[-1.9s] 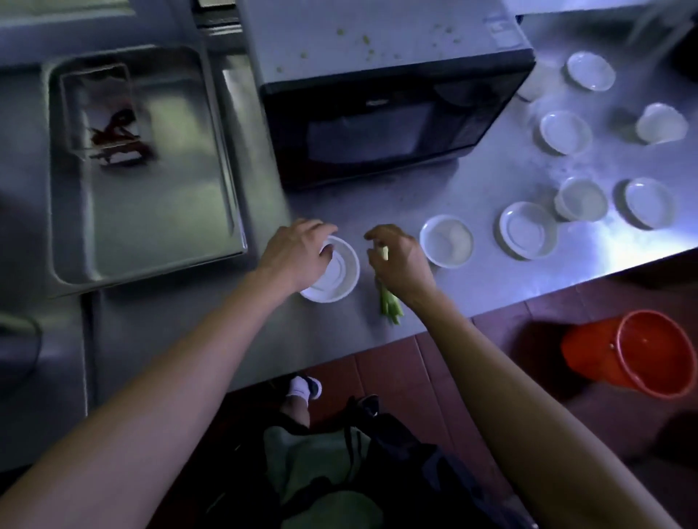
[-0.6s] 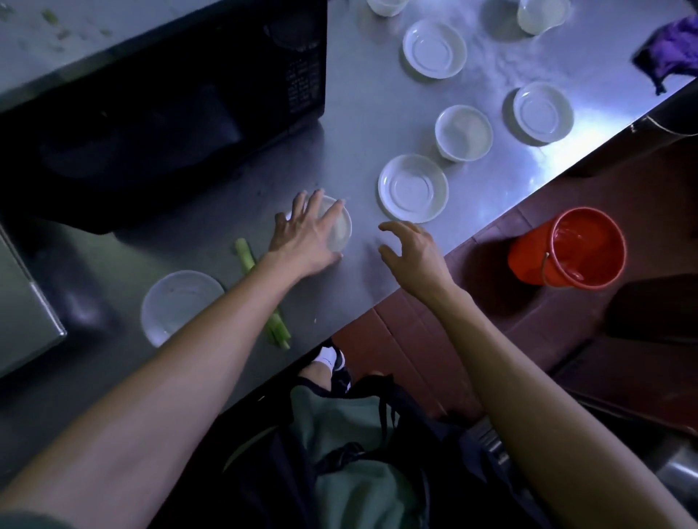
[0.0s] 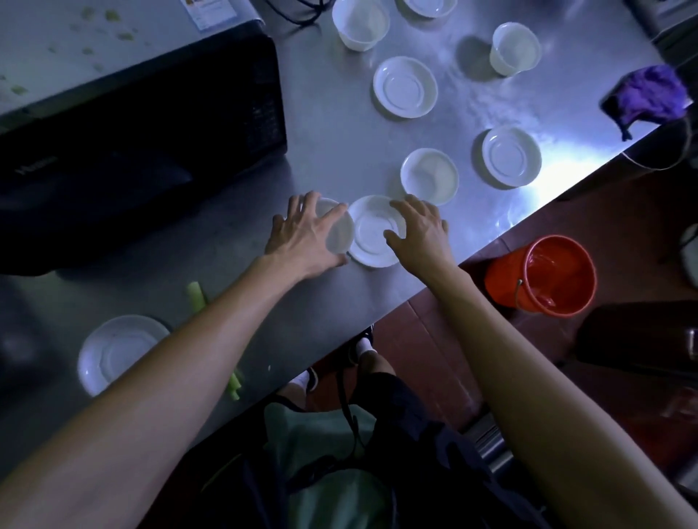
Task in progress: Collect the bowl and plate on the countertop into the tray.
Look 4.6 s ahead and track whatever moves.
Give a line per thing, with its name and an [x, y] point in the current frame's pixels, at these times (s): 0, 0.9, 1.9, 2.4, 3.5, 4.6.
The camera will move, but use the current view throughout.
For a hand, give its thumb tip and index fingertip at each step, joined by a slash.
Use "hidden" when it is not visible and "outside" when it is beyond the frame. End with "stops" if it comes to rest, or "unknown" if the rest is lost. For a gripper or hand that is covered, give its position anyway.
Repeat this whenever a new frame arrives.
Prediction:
small white bowl: [326, 226] [344, 205] outside outside outside outside
small white bowl: [429, 177] [402, 172] [81, 444] outside outside outside
left hand: [350, 257]/[343, 203] [373, 227]/[348, 179] outside outside outside outside
right hand: [390, 232]/[395, 202] [385, 198]/[390, 148] [90, 496]/[23, 435] outside outside outside

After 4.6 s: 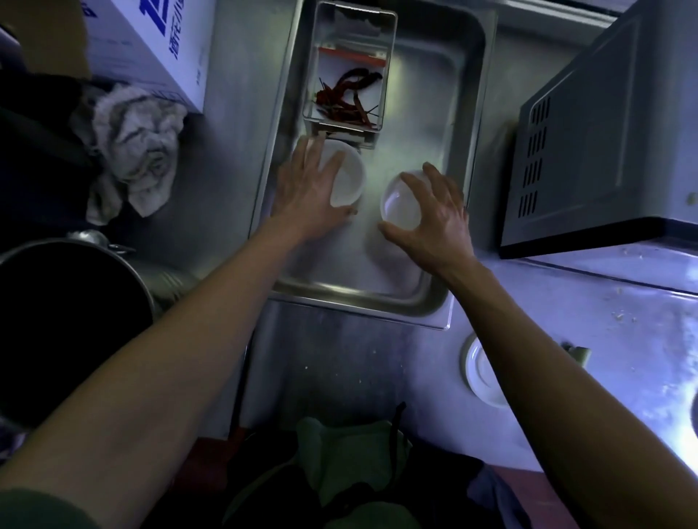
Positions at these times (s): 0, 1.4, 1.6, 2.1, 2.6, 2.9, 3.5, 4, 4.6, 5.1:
small white bowl: [333, 173] [312, 174] hidden hidden hidden hidden hidden hidden hidden hidden
small white bowl: [411, 203] [332, 177] stops
left hand: [353, 213]/[338, 152] [294, 220]/[294, 186] [338, 227]/[335, 193] [460, 300]/[463, 272] [694, 481]/[694, 447] outside outside outside outside outside
right hand: [382, 224]/[406, 174] [318, 207]/[338, 166] [359, 235]/[381, 198] [501, 335]/[519, 305] outside outside outside outside outside outside

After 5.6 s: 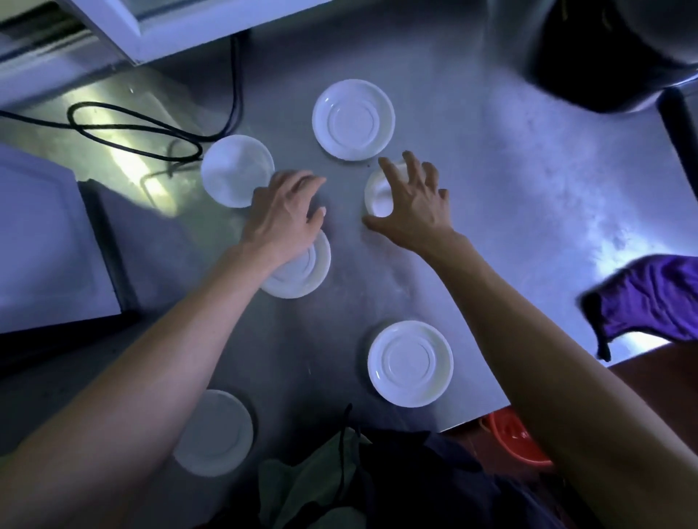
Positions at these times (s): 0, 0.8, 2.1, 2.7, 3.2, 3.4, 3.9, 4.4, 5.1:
small white bowl: [395, 193] [330, 183] [61, 482] outside outside outside outside outside outside
small white bowl: [237, 170] [235, 172] outside outside outside outside outside outside outside
left hand: [319, 207]/[317, 178] [271, 192]/[245, 141] outside outside outside outside outside outside outside
right hand: [365, 221]/[386, 158] [305, 214]/[316, 151] [53, 526]/[15, 466] outside outside outside outside outside outside

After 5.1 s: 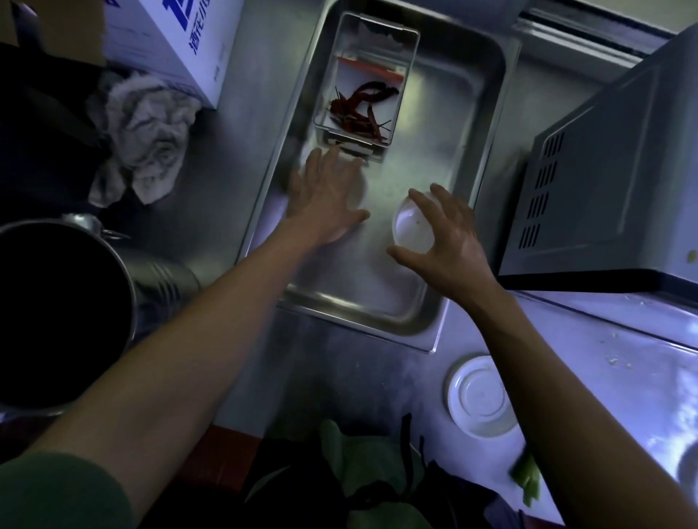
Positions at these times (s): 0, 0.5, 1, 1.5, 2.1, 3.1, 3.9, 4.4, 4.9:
small white bowl: [423, 224] [368, 182] [330, 186] stops
small white plate: [486, 396] [486, 396] [486, 396] [486, 396] [486, 396] [486, 396] [564, 408] [654, 462] [673, 471]
left hand: [366, 214]/[359, 158] [310, 221]/[298, 177] [282, 221]/[280, 188] [288, 220]/[287, 190] [417, 313]/[430, 281] [495, 442]/[519, 384] [574, 466]/[602, 392] [660, 514]/[691, 449] [678, 521]/outside
right hand: [392, 248]/[416, 189] [337, 211]/[358, 148] [302, 217]/[316, 162] [302, 213]/[319, 157] [451, 342]/[467, 298] [539, 486]/[557, 447] [608, 460]/[635, 430] [685, 506]/outside [691, 502]/outside

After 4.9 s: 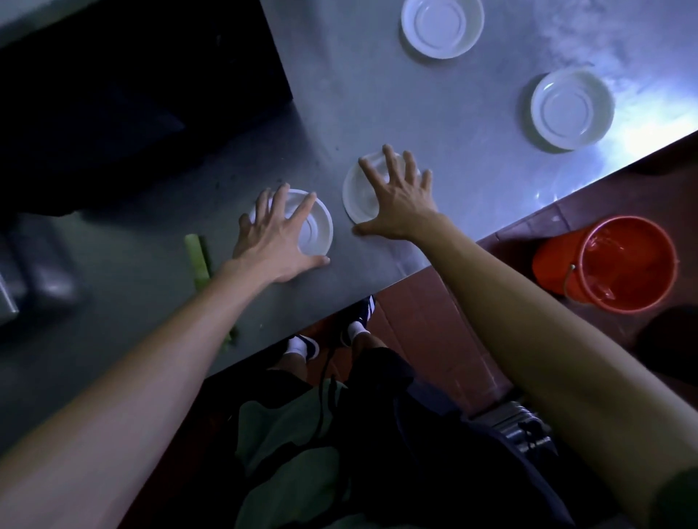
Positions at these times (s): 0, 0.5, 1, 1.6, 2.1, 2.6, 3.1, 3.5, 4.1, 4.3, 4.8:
small white plate: [294, 227] [183, 238] outside outside outside outside hidden hidden hidden hidden hidden
small white plate: [381, 191] [279, 199] [78, 258] outside outside outside outside outside outside outside hidden
left hand: [331, 260]/[310, 192] [233, 263]/[183, 196] [39, 312]/outside outside [17, 279]/outside outside outside outside outside [72, 293]/[60, 259] [330, 299]/[330, 256]
right hand: [353, 233]/[365, 159] [261, 250]/[252, 169] [74, 316]/[32, 233] outside outside outside outside outside [44, 298]/[29, 248] [156, 295]/[154, 246] [418, 321]/[440, 279]

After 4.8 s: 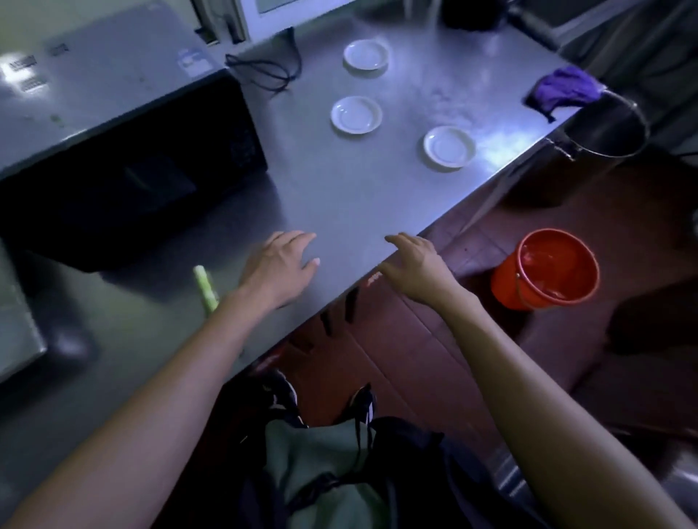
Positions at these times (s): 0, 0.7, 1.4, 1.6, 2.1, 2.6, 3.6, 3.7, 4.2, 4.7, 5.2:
small white plate: [449, 146] [449, 146] [449, 146] [449, 146] [441, 133] [417, 109] [405, 88] [406, 89] [377, 121] [328, 201] [241, 344]
small white plate: [357, 115] [357, 115] [357, 115] [357, 115] [357, 115] [357, 115] [360, 117] [361, 121] [339, 169] [287, 280] [221, 473]
left hand: [315, 256]/[310, 231] [420, 217]/[419, 199] [417, 159]/[413, 146] [417, 152]/[411, 143] [415, 132]/[405, 126] [385, 120]/[372, 104] [389, 123]/[362, 94] [392, 126]/[364, 96] [375, 167]/[333, 138] [332, 266]/[268, 240] [273, 425]/[169, 447]
right hand: [381, 264]/[390, 236] [458, 238]/[470, 211] [439, 176]/[448, 137] [438, 174]/[439, 131] [435, 156]/[423, 116] [415, 129]/[399, 95] [403, 110]/[388, 72] [405, 112]/[387, 73] [385, 151]/[354, 109] [345, 243]/[292, 192] [283, 381]/[184, 358]

